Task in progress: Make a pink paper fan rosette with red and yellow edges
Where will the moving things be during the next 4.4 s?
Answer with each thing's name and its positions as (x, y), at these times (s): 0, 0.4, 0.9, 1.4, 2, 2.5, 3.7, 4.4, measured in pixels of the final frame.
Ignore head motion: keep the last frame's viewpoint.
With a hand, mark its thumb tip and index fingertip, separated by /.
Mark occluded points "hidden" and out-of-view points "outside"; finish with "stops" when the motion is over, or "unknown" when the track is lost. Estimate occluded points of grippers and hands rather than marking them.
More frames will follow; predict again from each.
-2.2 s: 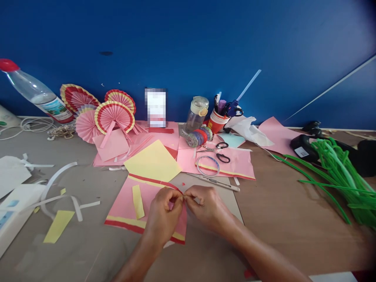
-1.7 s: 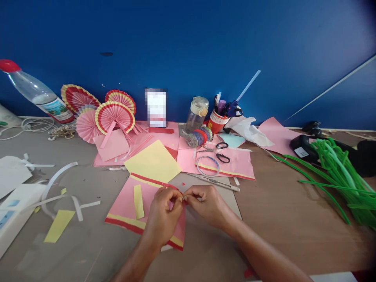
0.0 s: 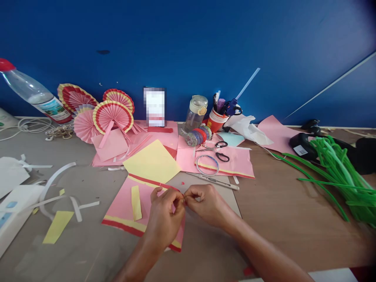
pink paper sheet with red and yellow edges: (145, 212) (145, 213) (145, 211) (145, 212) (145, 212) (146, 211) (163, 224) (166, 241)
left hand: (177, 202)/(181, 207) (177, 201)/(181, 207) (178, 197)/(181, 205) (177, 200)/(180, 207) (177, 200)/(180, 206) (174, 193)/(180, 194) (175, 193)/(177, 201) (174, 193)/(179, 199)
right hand: (191, 199)/(186, 205) (192, 200)/(187, 206) (190, 198)/(185, 204) (192, 199)/(187, 206) (191, 201)/(186, 206) (186, 186)/(187, 195) (194, 182)/(192, 187) (187, 191)/(180, 194)

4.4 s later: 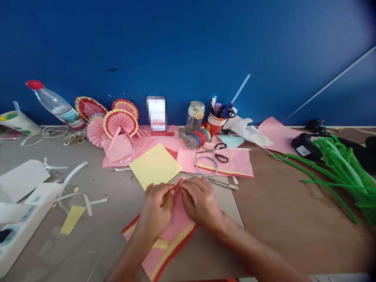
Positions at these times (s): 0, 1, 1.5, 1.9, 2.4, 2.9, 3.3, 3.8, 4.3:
pink paper sheet with red and yellow edges: (164, 231) (174, 236) (175, 234) (174, 235) (174, 235) (173, 235) (173, 234) (175, 233) (174, 231)
left hand: (173, 190)/(178, 195) (177, 190)/(183, 198) (178, 189)/(184, 194) (178, 191)/(179, 201) (178, 190)/(180, 199) (178, 191)/(177, 202) (177, 192)/(175, 206) (179, 186)/(185, 188) (177, 185)/(182, 190)
right hand: (184, 188)/(178, 190) (183, 187)/(183, 195) (184, 187)/(184, 194) (187, 187)/(186, 194) (186, 186)/(185, 194) (192, 189)/(191, 195) (195, 189)/(190, 192) (188, 187)/(182, 191) (188, 187)/(183, 190)

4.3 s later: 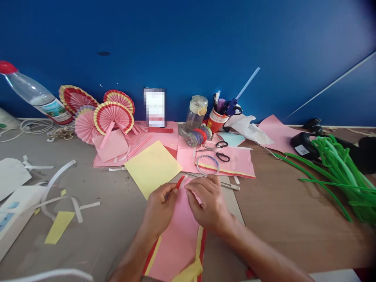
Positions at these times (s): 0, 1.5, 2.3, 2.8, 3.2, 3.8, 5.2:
left hand: (179, 188)/(183, 193) (182, 193)/(185, 190) (183, 191)/(181, 197) (183, 193)/(182, 200) stops
right hand: (191, 190)/(185, 194) (189, 188)/(186, 193) (192, 192)/(188, 195) (188, 191)/(185, 198) (189, 192)/(190, 203) (189, 193)/(187, 202) (192, 190)/(196, 204)

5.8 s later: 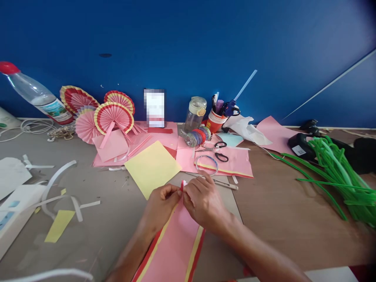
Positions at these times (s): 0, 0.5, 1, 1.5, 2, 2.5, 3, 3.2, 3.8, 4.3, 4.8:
pink paper sheet with red and yellow edges: (173, 241) (172, 241) (172, 242) (173, 240) (174, 239) (173, 240) (175, 238) (177, 238) (177, 237) (184, 236) (183, 235)
small white tape backing strip: hidden hidden hidden (189, 190) (189, 188) (184, 181) (185, 188) (189, 189) (186, 187) (186, 182) hidden
left hand: (182, 191)/(182, 200) (182, 191)/(180, 200) (183, 193)/(179, 203) (183, 194)/(177, 205) (184, 192)/(178, 203) (181, 188)/(186, 191) (183, 188)/(185, 195) (187, 193)/(187, 197) (185, 191)/(181, 201) (184, 186)/(182, 187) (185, 190)/(183, 194)
right hand: (187, 190)/(187, 199) (187, 190)/(188, 200) (193, 194)/(194, 198) (196, 191)/(194, 194) (196, 188)/(194, 193) (188, 192)/(185, 197) (196, 182)/(190, 175) (193, 185)/(192, 190) (199, 177)/(196, 176) (190, 188)/(185, 192) (189, 191)/(188, 197)

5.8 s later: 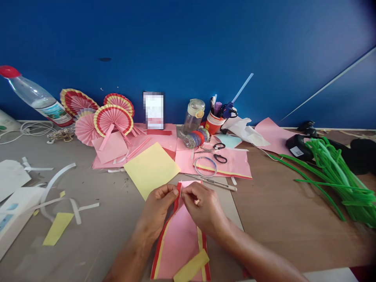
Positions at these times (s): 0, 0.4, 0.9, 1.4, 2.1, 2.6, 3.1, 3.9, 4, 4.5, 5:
pink paper sheet with red and yellow edges: (180, 237) (181, 236) (186, 237) (188, 237) (190, 237) (184, 231) (179, 236) (182, 243) (182, 242) (178, 237) (177, 236)
small white tape backing strip: hidden hidden hidden hidden (186, 189) (203, 184) stops
left hand: (182, 189)/(179, 196) (184, 189)/(182, 195) (185, 191)/(183, 197) (184, 191)/(184, 198) (181, 188)/(178, 196) (178, 186)/(179, 190) (184, 194)/(187, 194) (183, 193)/(187, 197) (184, 195)/(189, 197) stops
right hand: (187, 194)/(184, 201) (188, 195)/(187, 200) (187, 195)/(189, 199) (188, 195)/(189, 199) (191, 194)/(192, 196) (212, 167)/(206, 166) (196, 189)/(197, 193) (207, 169)/(211, 178) (201, 176)/(204, 184) (193, 186)/(195, 190) (196, 188)/(197, 193)

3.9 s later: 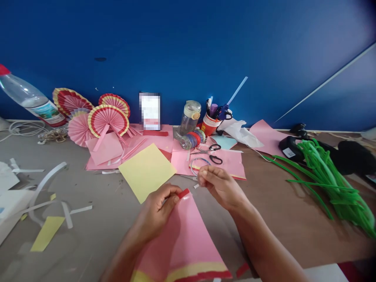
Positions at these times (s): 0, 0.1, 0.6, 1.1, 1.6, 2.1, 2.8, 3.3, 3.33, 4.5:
pink paper sheet with red and yellow edges: (176, 244) (177, 244) (173, 238) (172, 238) (175, 238) (176, 243) (175, 225) (169, 228) (172, 229) (175, 232)
left hand: (178, 195)/(182, 198) (180, 196)/(184, 199) (180, 196)/(184, 199) (180, 197)/(186, 199) (177, 193)/(182, 195) (180, 199)/(189, 197) (188, 194)/(192, 191) (187, 197)/(190, 192) (187, 197)/(190, 193) (187, 227)/(194, 219)
right hand: (202, 171)/(206, 180) (197, 177)/(200, 185) (189, 187)/(190, 191) (191, 189)/(193, 195) (197, 178)/(191, 172) (206, 170)/(200, 168) (206, 175)/(201, 173) (202, 211)/(192, 204) (203, 211)/(194, 205) (165, 209)/(149, 210)

